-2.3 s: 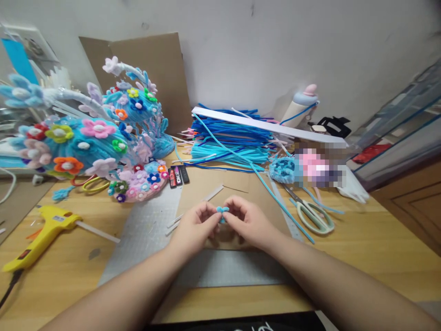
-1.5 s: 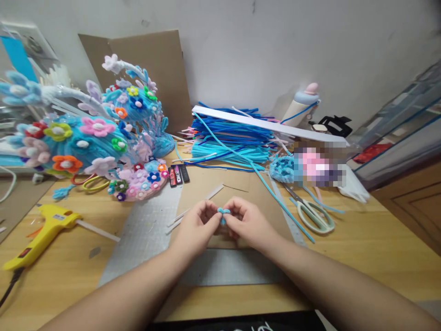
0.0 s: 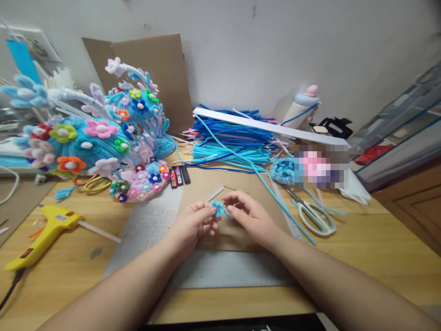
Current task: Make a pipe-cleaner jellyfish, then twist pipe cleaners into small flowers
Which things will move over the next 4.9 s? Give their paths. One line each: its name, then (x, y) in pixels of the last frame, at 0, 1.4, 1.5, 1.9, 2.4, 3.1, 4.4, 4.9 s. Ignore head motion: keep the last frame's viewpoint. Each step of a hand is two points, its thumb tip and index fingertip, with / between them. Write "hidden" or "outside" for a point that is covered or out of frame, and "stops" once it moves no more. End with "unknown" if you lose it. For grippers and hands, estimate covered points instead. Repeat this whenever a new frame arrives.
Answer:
small light-blue pipe-cleaner flower: (220, 210) (221, 215) (221, 216) (222, 216) (222, 218) (223, 218) (224, 222) (225, 227)
left hand: (221, 210)/(216, 215) (223, 211)/(222, 208) (223, 213)/(223, 210) (225, 213)/(222, 212) (226, 214)/(225, 218) (227, 218)/(228, 223) (228, 223)/(223, 223) (229, 228)/(223, 227)
right hand: (227, 207)/(223, 206) (231, 213)/(229, 216) (231, 215)/(228, 217) (227, 217)/(228, 221) (228, 218)/(228, 223) (228, 217)/(229, 222) (226, 221)/(230, 225) (227, 225)/(229, 228)

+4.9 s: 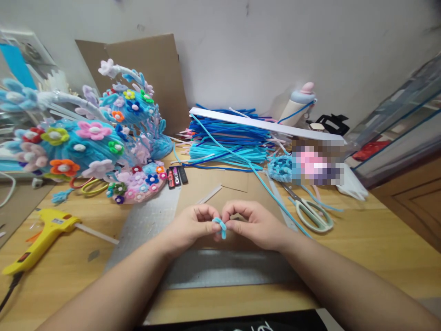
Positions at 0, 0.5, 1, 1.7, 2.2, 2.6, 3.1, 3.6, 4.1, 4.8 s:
small light-blue pipe-cleaner flower: (221, 226) (221, 231) (219, 217) (218, 216) (217, 215) (218, 217) (217, 213) (217, 213) (217, 217) (216, 211)
left hand: (224, 227)/(220, 226) (226, 233)/(220, 230) (223, 212)/(217, 215) (221, 217)/(218, 217) (218, 217)/(220, 216) (217, 221)/(217, 220) (219, 212)/(214, 215) (220, 211)/(213, 215) (220, 219)/(217, 219) (220, 208)/(213, 210)
right hand: (223, 224)/(225, 228) (221, 228)/(227, 229) (222, 213)/(224, 214) (222, 214)/(224, 220) (223, 217)/(221, 220) (224, 218)/(224, 225) (220, 214)/(220, 215) (218, 212)/(222, 218) (218, 219)/(222, 222) (219, 214)/(221, 214)

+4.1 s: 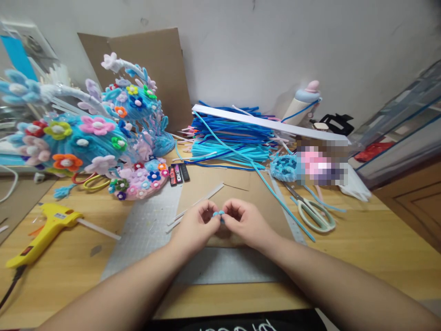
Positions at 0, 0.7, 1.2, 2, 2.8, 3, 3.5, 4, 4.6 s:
small light-blue pipe-cleaner flower: (219, 215) (218, 209) (221, 210) (217, 209) (219, 206) (218, 207) (216, 206) (220, 207) (222, 208)
left hand: (223, 217)/(219, 217) (222, 206)/(215, 208) (224, 208)/(216, 209) (224, 208)/(216, 207) (221, 207)/(213, 210) (224, 208)/(218, 208) (222, 208)/(215, 207) (227, 211)/(220, 212) (224, 213)/(220, 206)
right hand: (221, 217)/(225, 220) (222, 212)/(223, 212) (223, 205)/(227, 210) (218, 211)/(222, 214) (219, 210)/(221, 216) (220, 208)/(222, 218) (218, 212)/(223, 217) (221, 208)/(223, 217) (221, 207)/(222, 218)

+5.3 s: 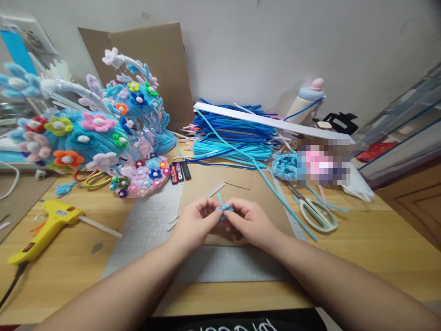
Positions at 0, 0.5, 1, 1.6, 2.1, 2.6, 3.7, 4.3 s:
left hand: (227, 211)/(222, 212) (229, 213)/(224, 215) (226, 209)/(221, 213) (224, 214)/(219, 219) (225, 205)/(220, 214) (225, 204)/(220, 208) (221, 206)/(211, 209) (225, 205)/(218, 208)
right hand: (222, 213)/(223, 219) (223, 212)/(225, 218) (225, 213)/(226, 219) (224, 213)/(227, 221) (226, 206)/(220, 205) (224, 206)/(221, 212) (219, 214)/(217, 210) (223, 208)/(228, 215)

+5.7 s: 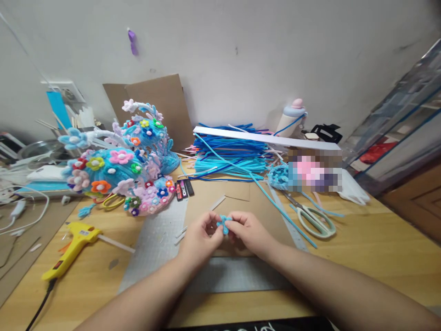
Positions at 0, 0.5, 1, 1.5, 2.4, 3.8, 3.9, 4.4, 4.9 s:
right hand: (224, 223)/(230, 234) (223, 224)/(230, 235) (224, 220)/(229, 225) (225, 220)/(229, 222) (223, 221)/(229, 221) (226, 229)/(222, 229) (227, 230)/(221, 229) (224, 225)/(222, 226) (223, 222)/(225, 220)

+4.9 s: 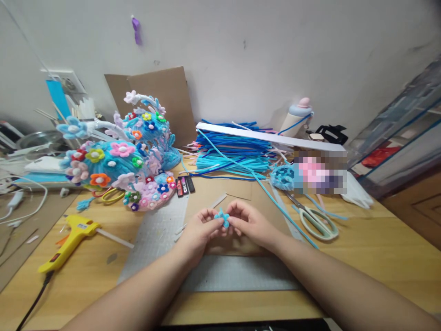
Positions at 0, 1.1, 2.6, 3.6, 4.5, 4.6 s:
small light-blue pipe-cleaner flower: (223, 219) (222, 222) (223, 219) (219, 220) (199, 198) (200, 199)
left hand: (228, 219)/(220, 218) (227, 225)/(225, 222) (225, 218)/(219, 218) (224, 225)/(226, 217) (205, 202)/(205, 192) (206, 204)/(205, 193)
right hand: (225, 220)/(227, 218) (227, 225)/(235, 235) (226, 219)/(219, 219) (221, 220)/(227, 228) (231, 204)/(230, 202) (230, 206)/(229, 204)

